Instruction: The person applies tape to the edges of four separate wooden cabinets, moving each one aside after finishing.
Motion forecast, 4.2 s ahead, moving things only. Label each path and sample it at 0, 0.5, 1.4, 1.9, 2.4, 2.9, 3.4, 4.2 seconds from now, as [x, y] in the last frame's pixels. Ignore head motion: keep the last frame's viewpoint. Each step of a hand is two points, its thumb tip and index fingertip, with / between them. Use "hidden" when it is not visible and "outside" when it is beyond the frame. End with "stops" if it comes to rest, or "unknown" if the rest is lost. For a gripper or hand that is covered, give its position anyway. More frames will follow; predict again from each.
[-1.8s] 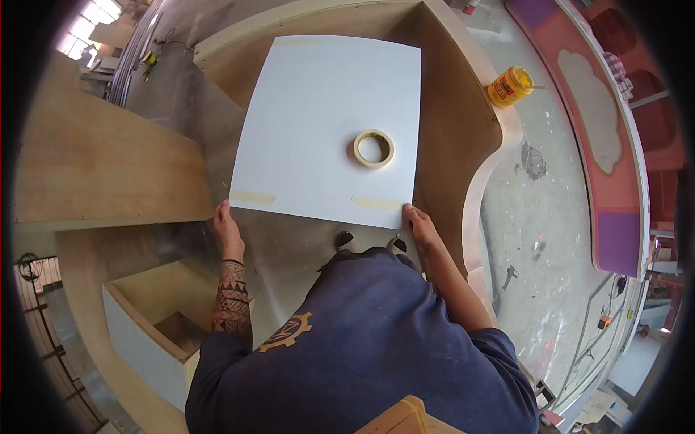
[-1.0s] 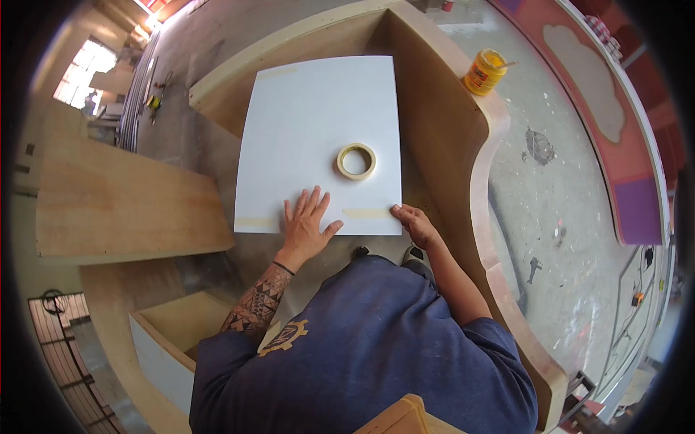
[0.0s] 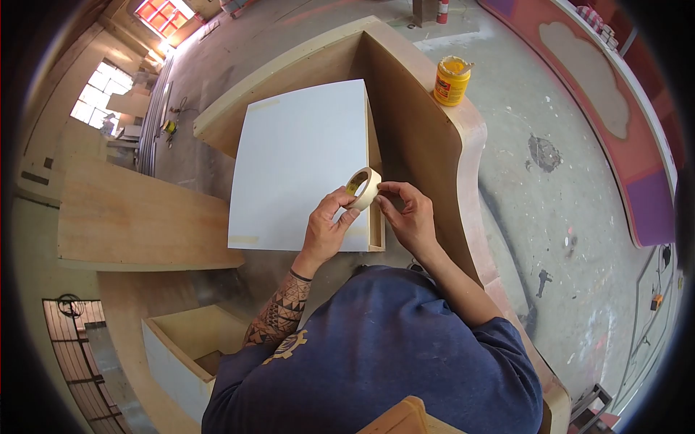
roll of masking tape: [363, 189] [380, 225] [386, 206] [387, 217] [377, 231] [373, 236] [391, 192] [392, 172]
left hand: [357, 211]/[355, 200] [380, 223]/[378, 218] [374, 208]/[372, 196] [367, 233]/[365, 223] [356, 241]/[355, 234] [349, 244]/[346, 242] [372, 197]/[370, 194] [371, 165]/[373, 174]
right hand: [378, 201]/[382, 189] [395, 224]/[389, 219] [395, 221]/[395, 206] [373, 236]/[374, 223] [363, 246]/[368, 235] [356, 250]/[355, 238] [382, 198]/[385, 188] [396, 177]/[390, 171]

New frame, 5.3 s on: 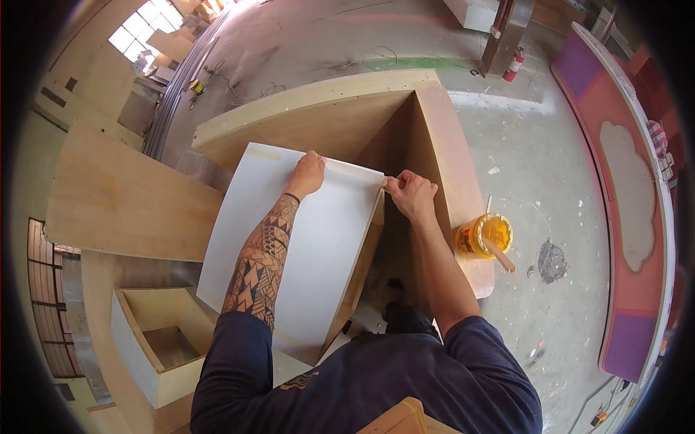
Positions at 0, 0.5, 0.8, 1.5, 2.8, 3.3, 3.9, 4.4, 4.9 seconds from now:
roll of masking tape: [393, 186] [397, 188] [394, 189] [392, 195] [398, 206] [396, 216] [386, 220] [386, 231] [390, 264]
right hand: [388, 181]/[399, 189] [395, 187]/[402, 190] [391, 185]/[400, 186] [389, 187]/[397, 192] [395, 197]/[396, 203] [392, 209]/[397, 215] [388, 208]/[384, 214] [390, 217]/[388, 219] [390, 266]/[390, 265]

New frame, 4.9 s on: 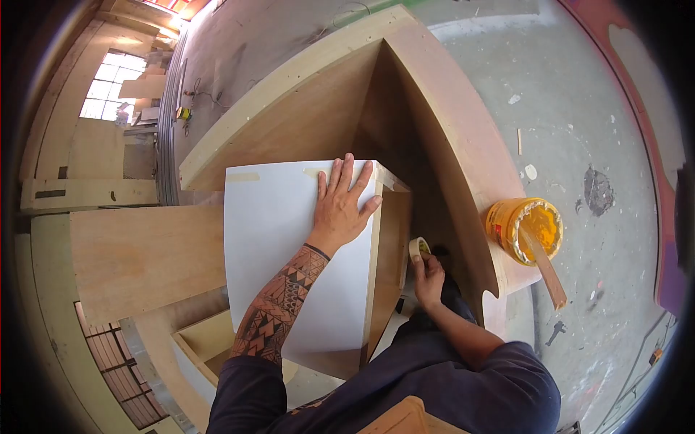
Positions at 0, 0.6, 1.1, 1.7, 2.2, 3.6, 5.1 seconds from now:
roll of masking tape: [419, 252] [320, 289] [346, 294] stops
right hand: [417, 259]/[418, 255] [327, 318]/[318, 306] [402, 181]/[389, 192] [399, 180]/[399, 185] [390, 180]/[388, 188] [370, 177]/[368, 184] unknown

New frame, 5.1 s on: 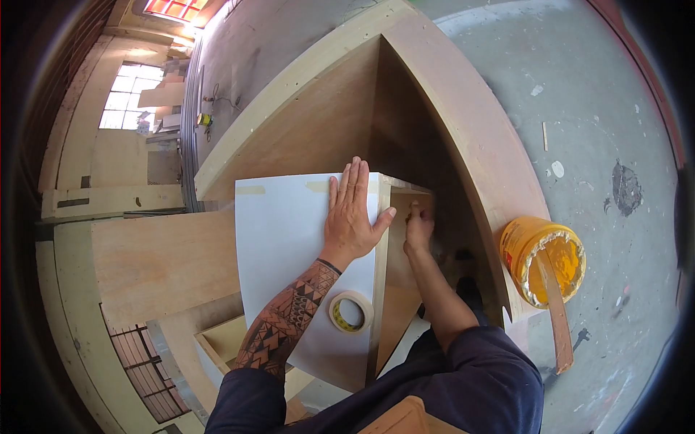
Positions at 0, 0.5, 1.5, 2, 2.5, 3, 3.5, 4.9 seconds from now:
roll of masking tape: [351, 312] [351, 312] [351, 312] [351, 312] [351, 312] [351, 312] [351, 312] [339, 304]
left hand: [391, 210]/[362, 163] [391, 209]/[360, 163] [383, 209]/[357, 162] [378, 204]/[341, 164] [351, 202]/[316, 175] [389, 218]/[365, 179] [319, 213]/[293, 191] [348, 401]/[352, 397]

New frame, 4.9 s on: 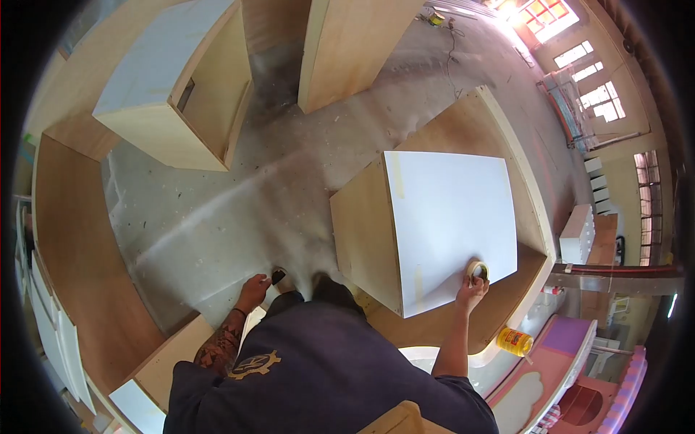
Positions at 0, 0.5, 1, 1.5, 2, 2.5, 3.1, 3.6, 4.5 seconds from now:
roll of masking tape: [477, 272] [458, 155] [434, 130] [431, 133] [431, 133] [431, 135] [432, 131] [439, 129] [407, 88]
left hand: [272, 278]/[267, 274] [318, 175]/[314, 168] [337, 169]/[340, 163] [376, 165]/[383, 149] [387, 170]/[391, 156] [386, 167]/[390, 155] [392, 159]/[391, 174] [401, 145]/[400, 153] [398, 76]/[417, 73]
right hand: [469, 276]/[474, 278] [449, 167]/[455, 167] [423, 141]/[430, 141] [421, 141]/[428, 141] [422, 141]/[428, 141] [422, 143]/[428, 142] [421, 142]/[428, 138] [424, 139]/[433, 137] [407, 104]/[407, 103]

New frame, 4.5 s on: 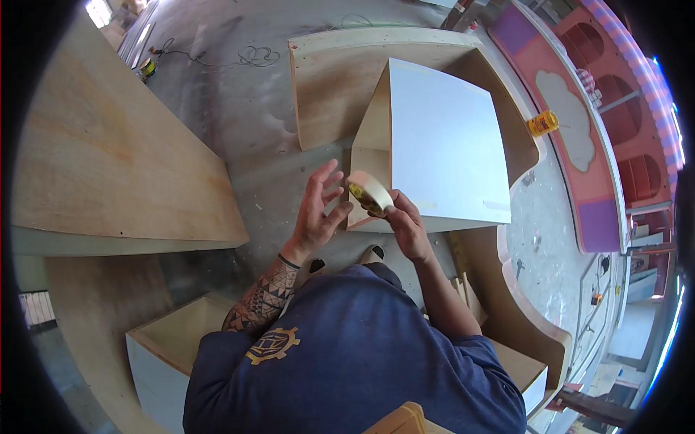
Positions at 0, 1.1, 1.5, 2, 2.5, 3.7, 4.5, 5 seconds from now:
roll of masking tape: [369, 194] [397, 212] [384, 209] [364, 228] [355, 244] [349, 249] [354, 203] [378, 181]
left hand: [348, 200]/[331, 164] [376, 230]/[381, 199] [371, 219]/[373, 202] [363, 233]/[362, 208] [354, 268]/[354, 249] [343, 268]/[344, 258] [357, 218]/[346, 211] [391, 185]/[369, 186]
right hand: [394, 203]/[381, 196] [423, 203]/[385, 191] [420, 208]/[411, 190] [381, 229]/[382, 226] [377, 231]/[375, 237] [372, 242]/[370, 245] [415, 210]/[420, 212] [451, 199]/[454, 203]

